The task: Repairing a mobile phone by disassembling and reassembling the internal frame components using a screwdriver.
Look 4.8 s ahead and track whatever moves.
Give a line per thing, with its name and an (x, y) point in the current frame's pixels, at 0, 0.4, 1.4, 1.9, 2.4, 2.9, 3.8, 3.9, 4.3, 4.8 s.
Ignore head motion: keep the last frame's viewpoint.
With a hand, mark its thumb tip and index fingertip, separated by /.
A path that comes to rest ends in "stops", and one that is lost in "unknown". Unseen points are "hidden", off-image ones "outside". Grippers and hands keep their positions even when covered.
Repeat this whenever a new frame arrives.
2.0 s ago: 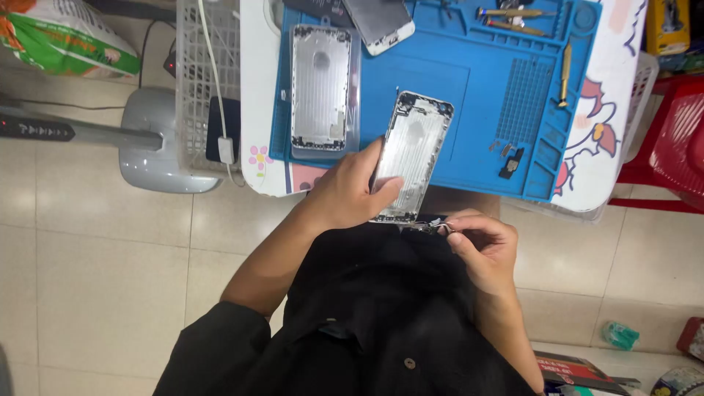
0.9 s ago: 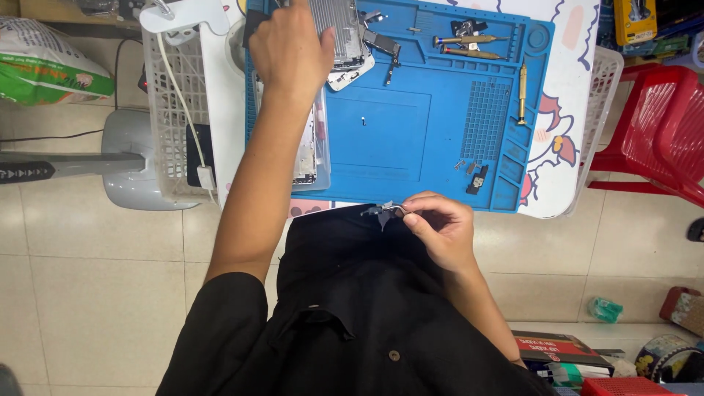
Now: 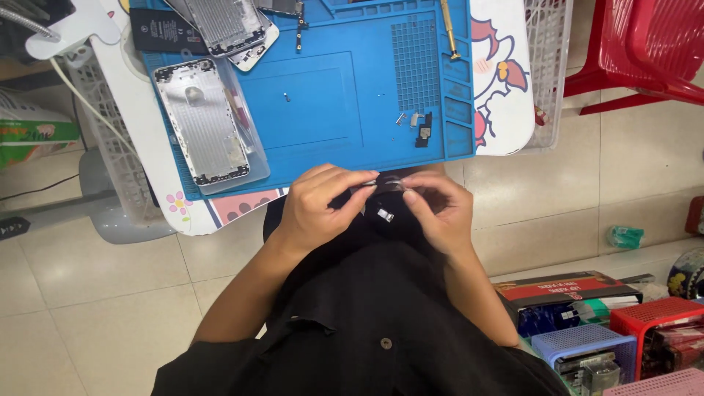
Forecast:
bare silver phone housing: (202, 121) (202, 121) (202, 121) (202, 121) (196, 121) (209, 143) (355, 244) (356, 248) (360, 261) (379, 250)
black charging port flex cable: (388, 187) (385, 182) (351, 196) (323, 196) (315, 213) (326, 226) (358, 286) (357, 288) (356, 310) (353, 302)
metal tweezers: hidden (471, 104) (468, 121) stops
left hand: (372, 190)/(373, 176) (373, 186)/(376, 177) (350, 197)/(347, 187) (298, 202)/(282, 181) (198, 131)/(154, 108) (186, 148)/(184, 138) (322, 233)/(324, 210) (323, 236)/(325, 213) (313, 248)/(333, 221) (346, 242)/(358, 235)
right hand: (410, 192)/(410, 179) (470, 121)/(474, 91) (359, 197)/(362, 189) (328, 189)/(328, 191) (318, 202)/(318, 204) (331, 212)/(330, 214) (364, 283)/(364, 280) (365, 286)/(365, 282) (362, 307)/(363, 301) (358, 302)/(362, 295)

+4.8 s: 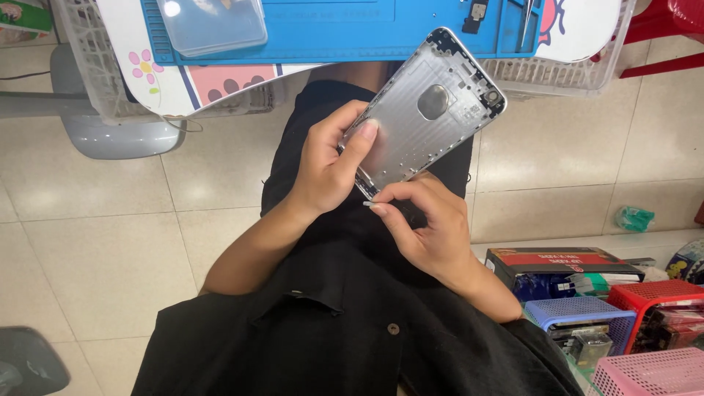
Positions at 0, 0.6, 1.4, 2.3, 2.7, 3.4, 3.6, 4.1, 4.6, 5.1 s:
bare silver phone housing: (419, 117) (419, 97) (420, 96) (420, 96) (424, 92) (427, 78) (431, 52) (433, 24) (412, 46) (382, 117)
black charging port flex cable: (370, 205) (372, 188) (376, 187) (379, 190) (381, 190) (388, 179) (388, 164) (394, 146) (397, 162) (385, 196)
left hand: (370, 125)/(383, 125) (368, 111)/(387, 117) (373, 113)/(387, 117) (365, 121)/(387, 118) (371, 103)/(372, 102) (364, 103)/(367, 86) (360, 92)/(364, 79) (361, 96)/(357, 82) (348, 80)/(377, 82) (337, 121)/(416, 116)
right hand: (375, 206)/(382, 196) (377, 188)/(383, 178) (381, 187)/(387, 178) (385, 188)/(392, 181) (387, 187)/(394, 180) (396, 168)/(399, 161) (397, 152)/(400, 146) (405, 130)/(408, 124) (405, 142)/(406, 136) (391, 189)/(391, 185)

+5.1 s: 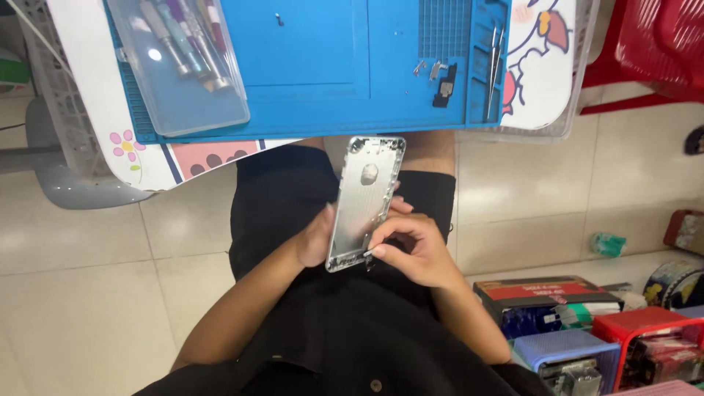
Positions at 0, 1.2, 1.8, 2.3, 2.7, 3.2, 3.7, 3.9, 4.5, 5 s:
bare silver phone housing: (365, 202) (336, 185) (369, 178) (353, 181) (348, 193) (370, 179) (366, 170) (370, 165) (366, 167) (356, 171)
black charging port flex cable: (370, 257) (379, 217) (368, 234) (371, 255) (390, 253) (337, 239) (333, 230) (352, 227) stops
left hand: (323, 200)/(395, 186) (288, 191)/(351, 169) (329, 180)/(383, 161) (301, 171)/(372, 187) (297, 186)/(370, 211) (328, 185)/(377, 175) (327, 178)/(373, 167) (330, 175)/(370, 166) (329, 169)/(371, 166) (319, 170)/(364, 157)
right hand: (375, 251)/(375, 247) (377, 212)/(377, 209) (362, 228)/(357, 215) (365, 248)/(364, 238) (383, 241)/(391, 228) (341, 239)/(332, 235) (332, 237)/(323, 230) (336, 245)/(323, 227) (338, 243)/(334, 229) (335, 243)/(332, 229)

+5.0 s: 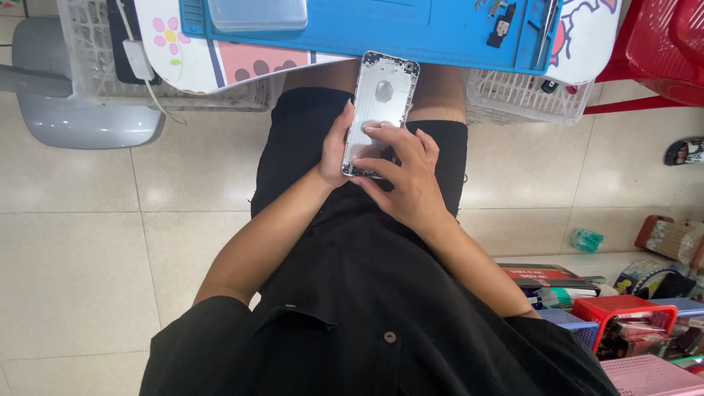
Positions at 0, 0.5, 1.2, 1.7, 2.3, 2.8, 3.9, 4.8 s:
bare silver phone housing: (380, 114) (382, 114) (379, 110) (406, 48) outside outside stops
black charging port flex cable: (376, 166) (373, 166) (382, 169) (419, 116) (410, 48) (403, 44) stops
left hand: (346, 103)/(394, 97) (343, 103)/(391, 99) (341, 97)/(400, 99) (358, 75)/(400, 82) (397, 96)/(400, 106) (407, 101)/(413, 93) (409, 114)/(414, 98) (411, 136)/(422, 114)
right hand: (356, 183)/(358, 164) (353, 184)/(351, 167) (359, 174)/(355, 165) (399, 116)/(399, 101) (395, 57)/(395, 25) (417, 35)/outside outside (535, 16)/(537, 16)

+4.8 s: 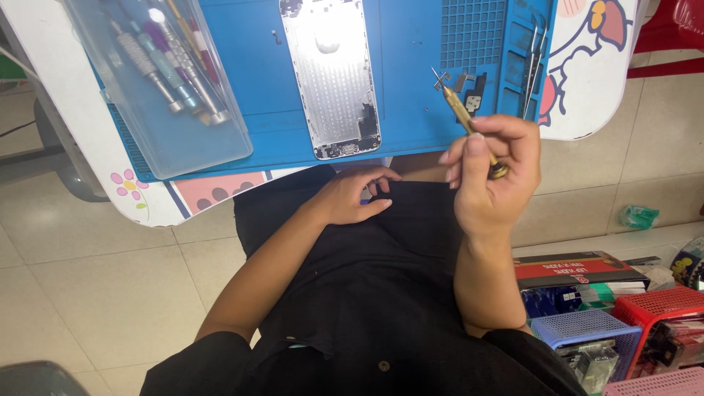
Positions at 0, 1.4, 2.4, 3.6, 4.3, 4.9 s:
gold precision screwdriver: (466, 123) (431, 197) (425, 190) stops
left hand: (387, 207)/(398, 178) (387, 219)/(381, 193) stops
right hand: (477, 136)/(483, 129) (456, 189)/(442, 187) (442, 183)/(430, 179) (438, 179)/(427, 179) stops

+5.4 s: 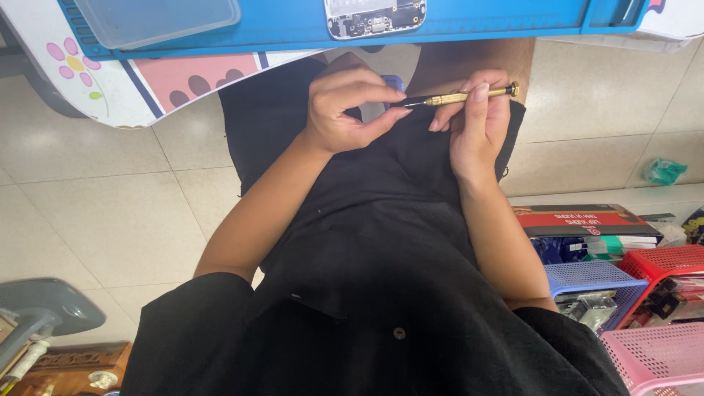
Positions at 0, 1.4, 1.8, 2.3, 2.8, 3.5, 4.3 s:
gold precision screwdriver: (466, 96) (469, 97) (497, 99) outside outside outside outside
left hand: (404, 107)/(398, 95) (393, 110)/(384, 87) (373, 76)/(375, 14) (362, 55)/(364, 4) (351, 62)/(359, 6) (361, 66)/(366, 21) (367, 61)/(370, 24)
right hand: (486, 84)/(466, 92) (493, 86)/(473, 87) (545, 96)/(497, 94) outside (392, 8)/outside (373, 9)/outside outside

